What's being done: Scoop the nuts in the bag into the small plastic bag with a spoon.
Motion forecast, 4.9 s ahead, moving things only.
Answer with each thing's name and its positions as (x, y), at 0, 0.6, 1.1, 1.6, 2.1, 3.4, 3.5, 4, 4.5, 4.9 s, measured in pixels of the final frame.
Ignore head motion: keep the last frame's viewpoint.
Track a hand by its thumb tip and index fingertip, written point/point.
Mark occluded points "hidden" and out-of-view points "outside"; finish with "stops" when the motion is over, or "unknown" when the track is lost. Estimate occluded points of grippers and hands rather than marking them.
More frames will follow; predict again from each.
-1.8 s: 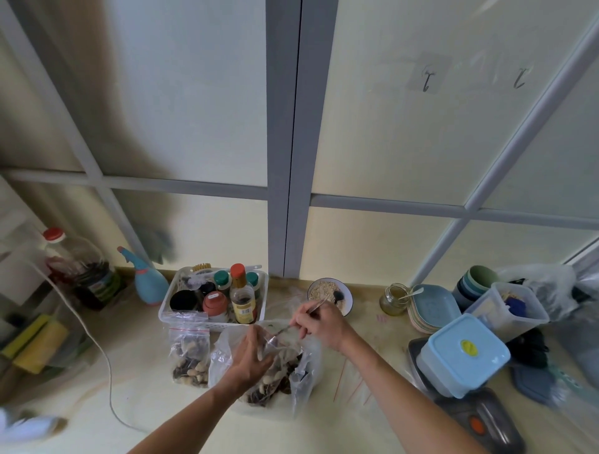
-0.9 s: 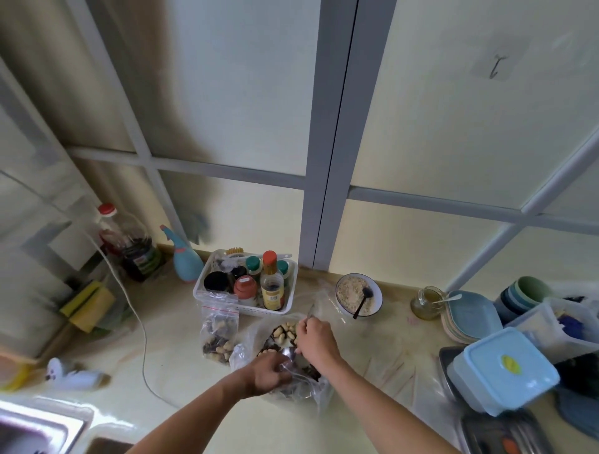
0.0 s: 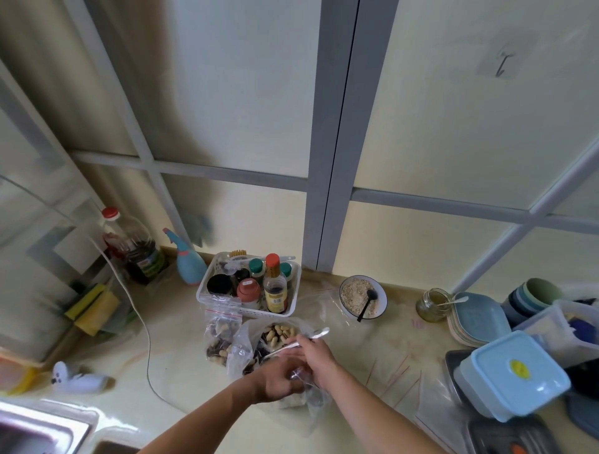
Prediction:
long metal spoon: (290, 345) (326, 310) (337, 305) (320, 316) (314, 328) (332, 355) (334, 358) (354, 356) (345, 313) (339, 314)
large plastic bag of nuts with green print: (274, 360) (274, 360) (274, 360) (274, 360) (274, 360) (274, 360) (274, 360) (321, 385) (301, 388) (302, 383)
small clear zip bag with red seal: (301, 384) (289, 354) (291, 346) (289, 353) (287, 356) (282, 358) (284, 357) (310, 358) (311, 341) (301, 371)
left hand: (300, 387)/(309, 378) (293, 350)/(286, 341) (294, 341)/(281, 326) (301, 350)/(290, 319) (295, 343)/(283, 322) (283, 346)/(281, 341) (285, 347)/(282, 344) (314, 344)/(307, 340) (310, 313)/(314, 311) (298, 364)/(298, 358)
right hand: (297, 335)/(286, 345) (340, 293)/(328, 307) (352, 284)/(340, 300) (325, 299)/(317, 315) (314, 331)/(308, 336) (333, 347)/(363, 333) (333, 352)/(347, 359) (369, 332)/(371, 348) (346, 327)/(352, 340) (344, 325)/(343, 332)

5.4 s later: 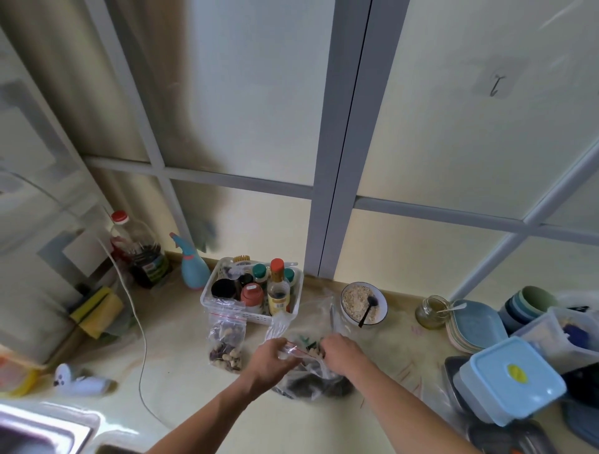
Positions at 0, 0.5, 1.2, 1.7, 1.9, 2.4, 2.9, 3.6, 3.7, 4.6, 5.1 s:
long metal spoon: (327, 342) (328, 325) (322, 310) (322, 310) (334, 318) (341, 332) (325, 351) hidden hidden (367, 320) (364, 312)
large plastic bag of nuts with green print: (309, 369) (318, 350) (319, 325) (321, 318) (329, 325) (333, 340) (325, 349) (312, 357) stops
small clear zip bag with red seal: (300, 365) (305, 357) (301, 347) (293, 354) (295, 349) (303, 351) (297, 356) (335, 363) (338, 365) (304, 358) (306, 365)
left hand: (301, 357)/(298, 356) (304, 347)/(301, 345) (294, 340)/(288, 338) (298, 343)/(291, 345) (292, 331)/(288, 328) (313, 337)/(308, 336) (309, 358)/(296, 359) (335, 382)/(326, 376) (336, 387)/(327, 380) (311, 325)/(303, 337) (310, 354)/(306, 349)
right hand: (330, 352)/(324, 348) (339, 329)/(328, 322) (324, 311)/(326, 297) (317, 300)/(322, 311) (333, 308)/(338, 317) (346, 320)/(347, 333) (329, 335)/(326, 336) (330, 348)/(331, 344) (337, 355)/(333, 349) (395, 304)/(375, 315) (399, 289)/(378, 303)

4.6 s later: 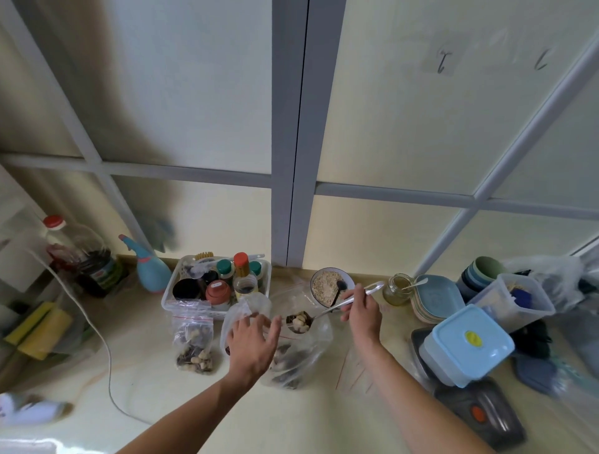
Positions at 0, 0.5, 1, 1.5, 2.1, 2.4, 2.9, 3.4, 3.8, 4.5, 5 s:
long metal spoon: (335, 306) (332, 298) (319, 301) (306, 304) (278, 315) (287, 306) (325, 299) (292, 327) (299, 338) hidden hidden
small clear zip bag with red seal: (275, 351) (277, 358) (270, 352) (271, 352) (266, 346) (269, 346) (267, 343) (259, 339) (270, 336) (271, 314) (282, 295)
left hand: (279, 318)/(273, 330) (281, 347)/(277, 342) (265, 317)/(265, 327) (269, 319)/(269, 327) (253, 314)/(258, 327) (263, 324)/(258, 318) (257, 326)/(253, 329) (254, 322)/(252, 320) (266, 316)/(269, 320) (249, 287)/(258, 290) (249, 271)/(256, 273)
right hand: (361, 287)/(343, 300) (364, 273)/(345, 288) (348, 272)/(332, 291) (315, 278)/(310, 299) (271, 316)/(273, 310) (289, 296)/(287, 298) (341, 274)/(333, 290) (289, 297)/(300, 316) (302, 324)/(302, 332) (294, 296)/(295, 293) (301, 274)/(303, 280)

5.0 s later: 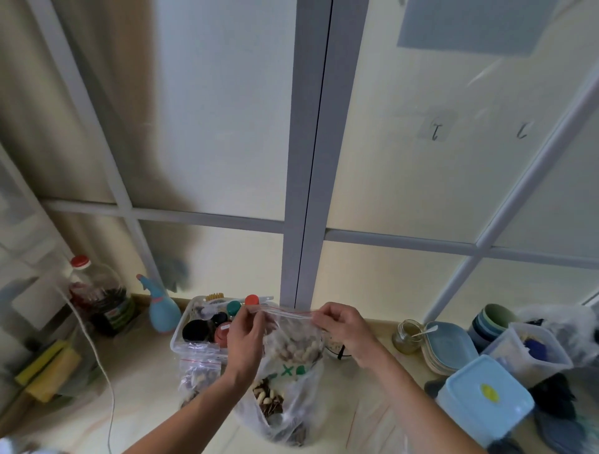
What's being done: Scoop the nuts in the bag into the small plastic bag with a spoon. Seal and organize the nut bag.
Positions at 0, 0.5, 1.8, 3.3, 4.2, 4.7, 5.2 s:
large plastic bag of nuts with green print: (281, 403) (281, 403) (281, 403) (259, 396) (340, 379) (317, 360) (302, 348)
small clear zip bag with red seal: (293, 339) (285, 354) (200, 413) (193, 391) stops
left hand: (261, 314)/(268, 316) (268, 318)/(273, 321) (163, 359)/(163, 375) (228, 390)/(234, 389) (299, 417)/(304, 416) (272, 413)/(282, 405) (263, 419)/(274, 409)
right hand: (312, 318)/(314, 324) (302, 347)/(307, 350) (195, 400)/(202, 406) (313, 377)/(308, 375) (354, 425)/(343, 411) (293, 352)/(282, 345) (301, 304)/(298, 302)

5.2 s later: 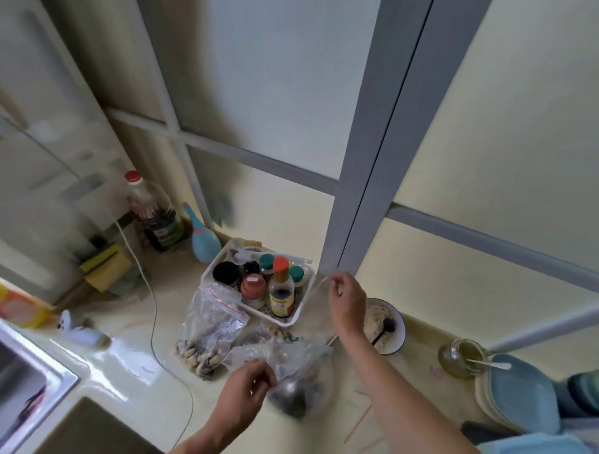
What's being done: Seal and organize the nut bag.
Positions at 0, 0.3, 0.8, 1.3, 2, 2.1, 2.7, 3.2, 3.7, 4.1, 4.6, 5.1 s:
large plastic bag of nuts with green print: (290, 374) (252, 389) outside outside outside outside outside outside outside outside (218, 378) (251, 369)
small clear zip bag with red seal: hidden (278, 359) (273, 364) (269, 365) (265, 369) (268, 370) (255, 353) (256, 376) (246, 406) (209, 440) (227, 428) (235, 405)
left hand: (259, 388)/(273, 385) (255, 365)/(271, 360) (264, 350)/(259, 348) (272, 341)/(274, 343) (267, 344)/(259, 361) (271, 351)/(261, 366) (262, 352)/(238, 367) (247, 384)/(231, 391) (236, 418)/(252, 377) outside/(246, 392) (241, 404)/(255, 387) (272, 376)/(264, 382)
right hand: (337, 282)/(334, 279) (304, 327)/(303, 326) (291, 349)/(287, 356) (282, 340)/(277, 345) (269, 356)/(278, 364) (273, 362)/(280, 371) (254, 374)/(241, 367) (272, 387)/(265, 383) (260, 369)/(244, 364) (216, 414)/(207, 432) (283, 381)/(279, 368) (275, 399)/(280, 398)

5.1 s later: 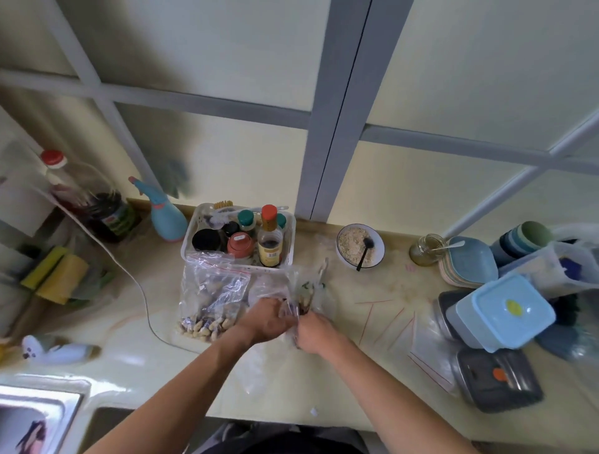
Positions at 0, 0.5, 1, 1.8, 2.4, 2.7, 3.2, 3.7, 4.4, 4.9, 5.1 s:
long metal spoon: (318, 279) (318, 279) (342, 282) (363, 342) (330, 335) (324, 332) (333, 324) (331, 329) (342, 323) (317, 338) (305, 343)
large plastic bag of nuts with green print: (290, 304) (309, 311) (312, 310) (304, 322) (297, 325) (294, 323) (300, 327) stops
small clear zip bag with red seal: (269, 348) (271, 357) (292, 338) (270, 379) (266, 374) (283, 359) (287, 350) (296, 352) (286, 349) (287, 349) (292, 349)
left hand: (293, 313)/(286, 321) (285, 298)/(279, 311) (301, 325)/(299, 321) (277, 348)/(275, 352) (277, 346)/(268, 345) (287, 330)/(282, 324) (288, 334)/(298, 305) (292, 331)/(306, 302) (282, 341)/(290, 343) (304, 331)/(292, 321) (299, 331)/(288, 297)
right hand: (298, 332)/(300, 330) (350, 308)/(352, 299) (327, 278)/(330, 283) (364, 334)/(356, 341) (333, 326)/(332, 331) (327, 325)/(325, 330) (335, 314)/(322, 315) (332, 318)/(325, 321) (364, 310)/(346, 314) (327, 322)/(315, 324) (312, 338)/(301, 327)

